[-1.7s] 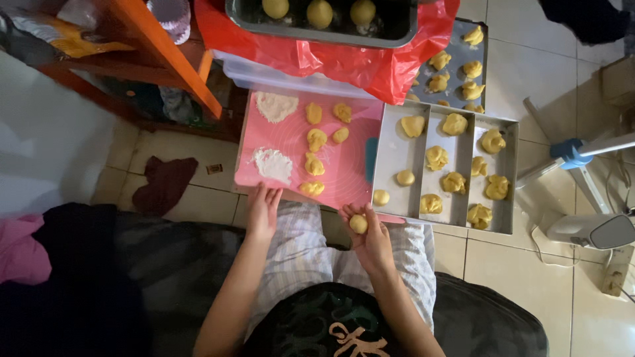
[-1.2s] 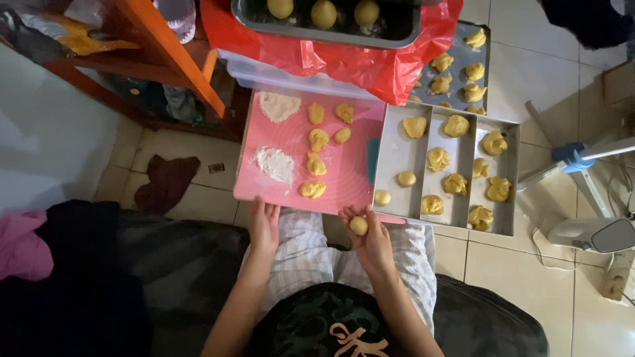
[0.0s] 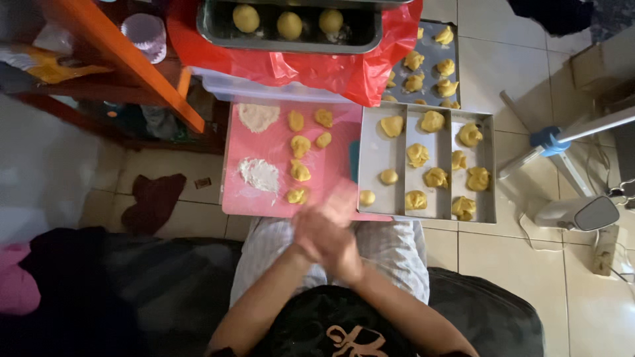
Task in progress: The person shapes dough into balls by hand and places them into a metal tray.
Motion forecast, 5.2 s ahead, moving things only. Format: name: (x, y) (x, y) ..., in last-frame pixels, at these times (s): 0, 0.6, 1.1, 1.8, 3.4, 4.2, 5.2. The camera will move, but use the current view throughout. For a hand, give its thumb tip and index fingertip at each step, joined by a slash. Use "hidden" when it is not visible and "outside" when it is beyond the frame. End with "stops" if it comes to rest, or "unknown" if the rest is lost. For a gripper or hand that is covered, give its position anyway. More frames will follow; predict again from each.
smooth yellow dough ball: hidden hidden hidden (335, 220) hidden (316, 240) (325, 223)
left hand: (315, 192)/(343, 183) (307, 187)/(344, 183) (311, 193)/(359, 189) (312, 191)/(354, 189) (291, 193)/(334, 178) (302, 186)/(349, 175) (288, 181)/(333, 168)
right hand: (308, 227)/(307, 217) (312, 236)/(311, 223) (312, 233)/(310, 221) (316, 226)/(321, 209) (297, 248)/(296, 235) (318, 245)/(320, 234) (319, 227)/(327, 204)

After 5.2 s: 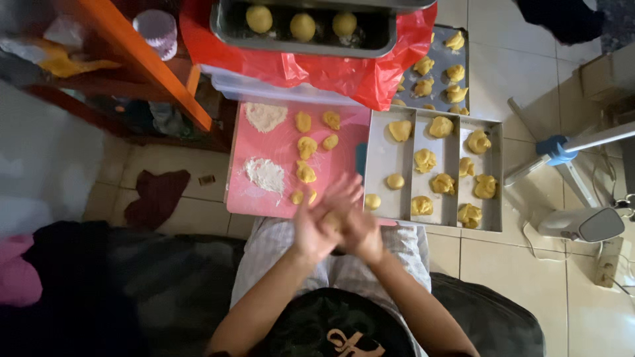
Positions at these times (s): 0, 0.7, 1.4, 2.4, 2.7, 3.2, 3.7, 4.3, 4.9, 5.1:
smooth yellow dough ball: (331, 222) (339, 223) (324, 239) (337, 215) (336, 216) (324, 226) (326, 234) (330, 245) (339, 232) (337, 232)
left hand: (296, 179)/(341, 168) (323, 199)/(346, 184) (302, 185)/(347, 169) (313, 185)/(355, 179) (312, 181)/(354, 175) (303, 181)/(343, 169) (306, 184)/(352, 178) (294, 214)/(349, 190) (327, 226)/(344, 217) (326, 228)/(342, 221)
right hand: (324, 226)/(333, 204) (298, 239)/(310, 215) (299, 254)/(314, 230) (314, 224)/(323, 203) (314, 225)/(324, 209) (309, 230)/(315, 220) (313, 242)/(322, 219) (324, 258)/(327, 230) (329, 249)/(346, 210) (334, 239)/(339, 216)

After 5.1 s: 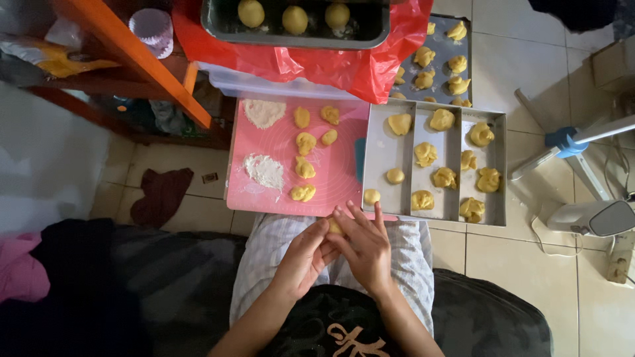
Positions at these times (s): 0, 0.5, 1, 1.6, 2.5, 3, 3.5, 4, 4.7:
left hand: (324, 223)/(340, 215) (323, 222)/(340, 222) (327, 224)/(344, 208) (323, 221)/(331, 205) (328, 220)/(336, 202) (325, 218)/(338, 203) (326, 221)/(336, 203) (324, 217)/(334, 198) (325, 217)/(340, 207)
right hand: (331, 234)/(336, 211) (346, 229)/(335, 219) (342, 226)/(338, 210) (327, 230)/(333, 209) (337, 225)/(334, 211) (354, 222)/(351, 209) (334, 226)/(337, 224) (344, 231)/(345, 203) (345, 222)/(335, 214)

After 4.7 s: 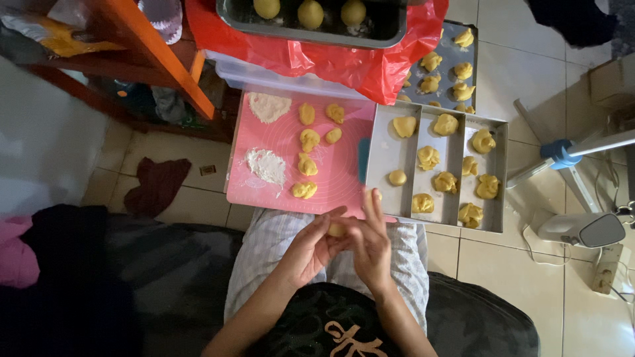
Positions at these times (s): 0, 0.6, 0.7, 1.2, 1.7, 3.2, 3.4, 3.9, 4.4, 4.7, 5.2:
smooth yellow dough ball: (336, 229) (335, 225) (334, 227) (333, 219) (330, 232) (320, 215) (324, 212) (273, 180) (266, 168) (274, 156) (391, 141)
left hand: (328, 217)/(343, 207) (327, 219)/(337, 201) (323, 215)/(340, 204) (327, 218)/(336, 200) (320, 210)/(350, 218) (307, 198)/(335, 193) (307, 202)/(344, 203) (340, 218)/(334, 213) (335, 216)/(335, 209) (332, 219)/(335, 214) (338, 216)/(340, 219)
right hand: (349, 222)/(340, 214) (338, 226)/(342, 222) (339, 229)/(342, 225) (330, 228)/(340, 217) (335, 238)/(337, 233) (321, 232)/(327, 207) (327, 219)/(331, 199) (270, 183)/(270, 167) (267, 174)/(264, 171) (275, 159)/(274, 152) (390, 141)/(397, 131)

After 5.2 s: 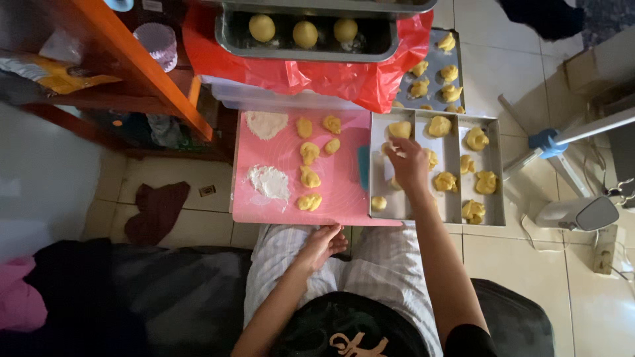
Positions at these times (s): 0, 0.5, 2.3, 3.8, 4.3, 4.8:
left hand: (341, 225)/(343, 228) (347, 233)/(347, 239) (332, 194)/(354, 180) (321, 180)/(369, 177) (319, 197)/(355, 173) (330, 181)/(366, 170)
right hand: (385, 148)/(391, 138) (393, 133)/(394, 120) (333, 216)/(331, 203) (325, 213)/(327, 201) (319, 227)/(319, 214) (329, 207)/(329, 188)

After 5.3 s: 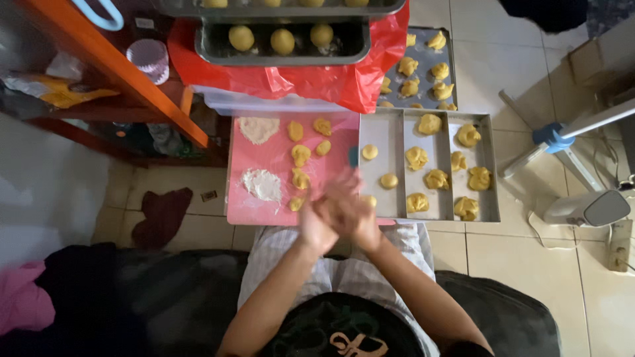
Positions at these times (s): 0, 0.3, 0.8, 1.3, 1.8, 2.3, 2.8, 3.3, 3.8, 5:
yellow dough piece: hidden hidden hidden hidden (333, 206) (321, 217) (326, 213) (331, 208) hidden (330, 213)
left hand: (295, 176)/(339, 161) (307, 177)/(352, 165) (295, 178)/(339, 165) (299, 191)/(350, 171) (302, 183)/(347, 168) (298, 180)/(335, 169) (287, 175)/(323, 161) (311, 183)/(344, 175) (292, 180)/(332, 167) (303, 196)/(341, 176)
right hand: (323, 209)/(323, 198) (297, 230)/(297, 212) (294, 238)/(298, 213) (303, 221)/(308, 204) (311, 212)/(319, 194) (311, 228)/(318, 214) (313, 202)/(342, 185) (301, 226)/(311, 214) (303, 210)/(312, 199) (290, 247)/(296, 228)

